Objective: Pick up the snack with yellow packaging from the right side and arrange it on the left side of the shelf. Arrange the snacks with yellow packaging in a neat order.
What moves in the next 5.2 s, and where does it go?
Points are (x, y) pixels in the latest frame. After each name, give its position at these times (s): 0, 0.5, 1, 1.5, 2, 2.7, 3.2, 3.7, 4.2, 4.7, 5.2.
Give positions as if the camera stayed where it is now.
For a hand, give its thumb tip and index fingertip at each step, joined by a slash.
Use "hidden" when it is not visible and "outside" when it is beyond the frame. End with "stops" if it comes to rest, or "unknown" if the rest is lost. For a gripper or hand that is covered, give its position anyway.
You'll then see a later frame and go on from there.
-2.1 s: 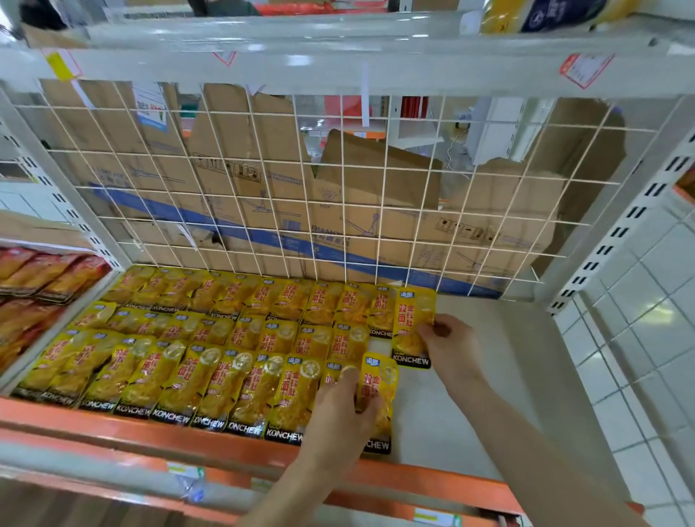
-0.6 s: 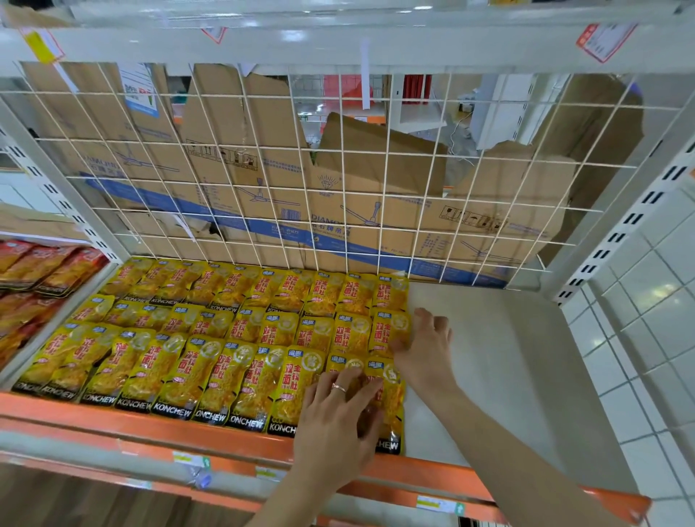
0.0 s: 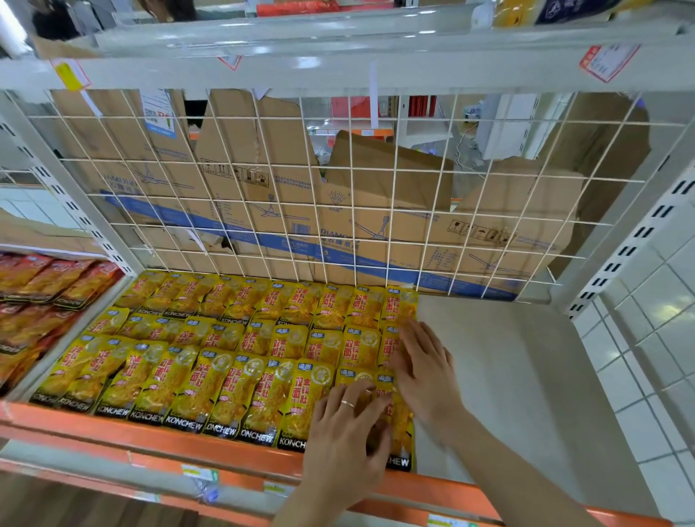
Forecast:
left hand: (389, 434)/(391, 404) (393, 421)/(383, 385) (394, 428)/(388, 384) (395, 420)/(387, 380) (383, 392)/(375, 357) (366, 332)/(369, 316) (354, 349)/(366, 333) (355, 401)/(364, 368) (319, 422)/(328, 375) (311, 420)/(323, 375) (272, 394)/(279, 355)
right hand: (396, 352)/(398, 325) (389, 347)/(390, 315) (388, 346)/(393, 314) (385, 349)/(389, 315) (391, 338)/(395, 310) (397, 319)/(389, 297) (399, 348)/(401, 332) (380, 392)/(385, 344) (354, 373)/(358, 330) (317, 342)/(317, 315) (285, 332)/(285, 306)

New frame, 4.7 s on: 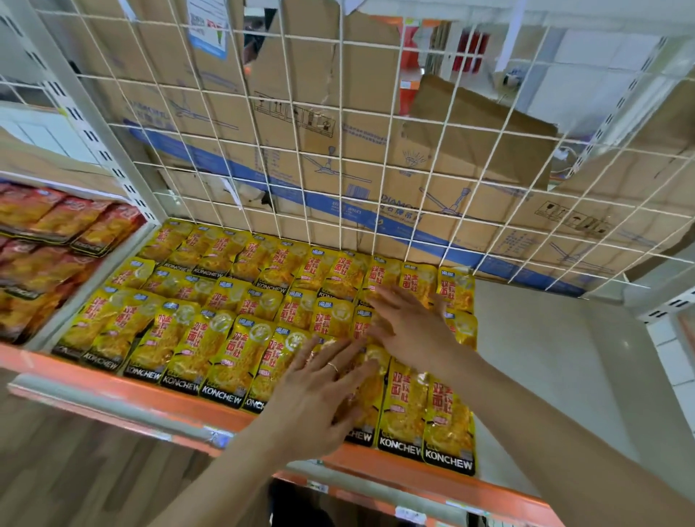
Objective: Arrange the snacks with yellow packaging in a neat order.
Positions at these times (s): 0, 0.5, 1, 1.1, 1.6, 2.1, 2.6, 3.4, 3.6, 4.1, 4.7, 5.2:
left hand: (360, 408)/(375, 361) (321, 377)/(326, 334) (332, 369)/(330, 325) (327, 369)/(329, 327) (315, 404)/(327, 369) (309, 393)/(316, 362) (278, 387)/(285, 362) (242, 379)/(247, 350) (235, 383)/(247, 352) (247, 385)/(248, 351) (245, 387)/(246, 351) (228, 325)/(222, 301)
right hand: (367, 323)/(365, 292) (331, 307)/(330, 278) (334, 305)/(336, 277) (334, 305)/(336, 277) (325, 315)/(328, 283) (317, 298)/(322, 270) (287, 303)/(297, 274) (251, 304)/(255, 274) (252, 305)/(248, 280) (253, 307)/(253, 287) (249, 298)/(254, 272) (238, 274)/(236, 257)

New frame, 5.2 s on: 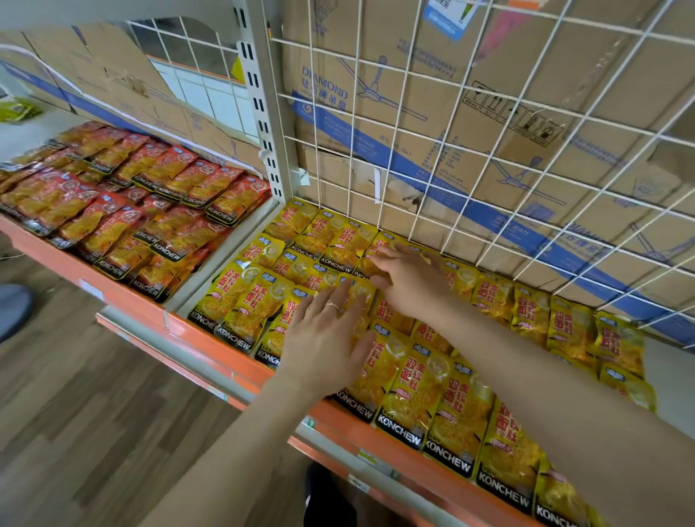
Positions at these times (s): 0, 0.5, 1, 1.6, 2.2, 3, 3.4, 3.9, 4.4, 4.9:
left hand: (369, 332)/(356, 301) (370, 331)/(361, 305) (349, 332)/(349, 303) (336, 318)/(325, 295) (342, 317)/(331, 291) (289, 311)/(287, 293) (282, 310)/(280, 296) (306, 294)/(298, 273) (275, 316)/(272, 298) (252, 299)/(252, 281)
right hand: (373, 275)/(368, 254) (384, 267)/(367, 252) (350, 282)/(354, 257) (331, 261)/(319, 241) (332, 266)/(323, 254) (290, 273)/(280, 263) (299, 266)/(289, 259) (319, 250)/(310, 230) (279, 250)/(272, 230) (271, 255)/(259, 243)

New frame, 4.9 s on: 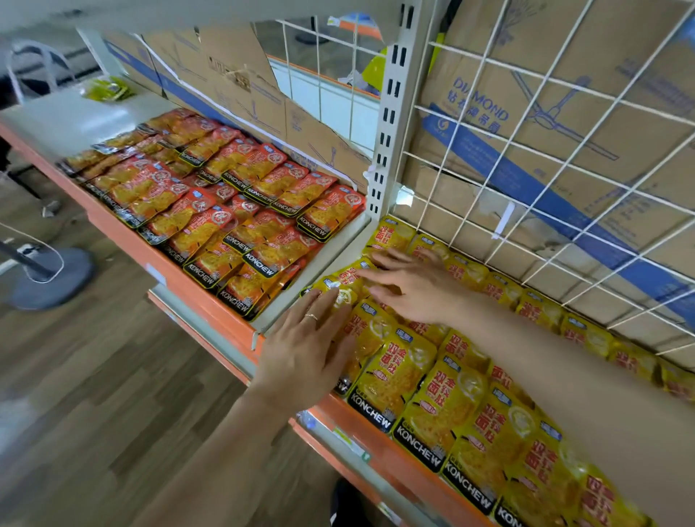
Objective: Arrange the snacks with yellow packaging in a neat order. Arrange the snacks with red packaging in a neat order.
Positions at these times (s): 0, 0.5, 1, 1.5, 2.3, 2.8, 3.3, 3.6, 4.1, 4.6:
left hand: (351, 336)/(345, 310) (360, 322)/(356, 290) (361, 331)/(360, 295) (358, 331)/(361, 291) (342, 325)/(333, 279) (279, 455)/(266, 347) (63, 443)/(87, 330) outside (55, 329)/(95, 265) (206, 265)/(231, 234)
right hand: (370, 284)/(355, 267) (367, 284)/(358, 262) (371, 273)/(361, 256) (383, 254)/(369, 240) (381, 251)/(368, 223) (337, 422)/(325, 341) (124, 418)/(144, 340) outside/(37, 304) (68, 338)/(121, 285) (229, 272)/(253, 246)

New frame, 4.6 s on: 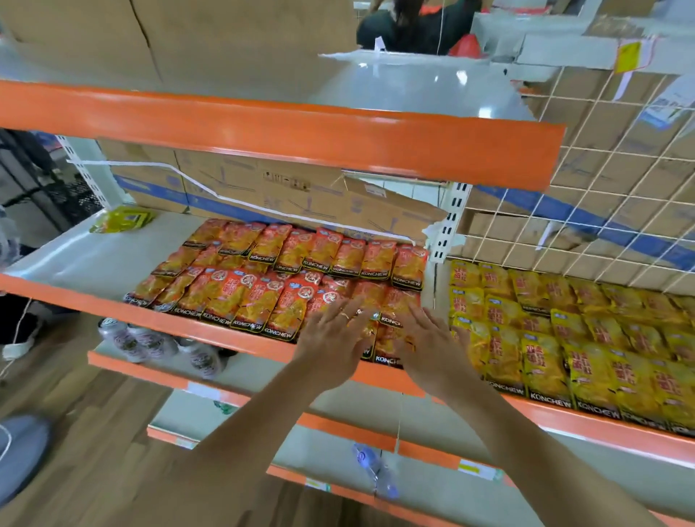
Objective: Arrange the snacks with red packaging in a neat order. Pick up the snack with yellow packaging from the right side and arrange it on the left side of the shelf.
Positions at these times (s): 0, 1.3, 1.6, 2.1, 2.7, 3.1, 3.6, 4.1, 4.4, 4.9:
left hand: (368, 336)/(373, 304) (362, 328)/(349, 305) (354, 323)/(344, 312) (356, 303)/(359, 282) (346, 317)/(344, 286) (253, 330)/(260, 300) (241, 338)/(256, 308) (191, 309)/(197, 282) (181, 314)/(194, 296) (128, 268)/(135, 244)
right hand: (397, 333)/(396, 308) (386, 328)/(405, 321) (418, 283)/(407, 269) (401, 282)/(400, 265) (377, 303)/(389, 275) (280, 320)/(286, 291) (267, 313)/(291, 292) (189, 310)/(211, 279) (179, 312)/(205, 283) (140, 261)/(161, 232)

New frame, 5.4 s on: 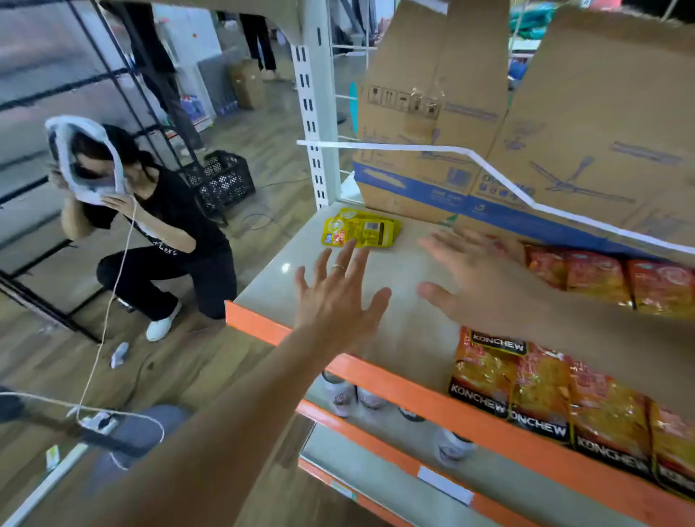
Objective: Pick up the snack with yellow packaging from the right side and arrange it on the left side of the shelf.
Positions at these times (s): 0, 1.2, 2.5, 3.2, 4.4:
yellow snack packet: (357, 233) (365, 258) (496, 322) outside hidden
yellow snack packet: (370, 222) (383, 235) (645, 334) hidden hidden
left hand: (388, 286)/(364, 244) (376, 261)/(342, 272) (539, 320)/(524, 311) outside unknown
right hand: (416, 280)/(417, 234) (402, 252)/(404, 252) (668, 370)/(649, 369) unknown

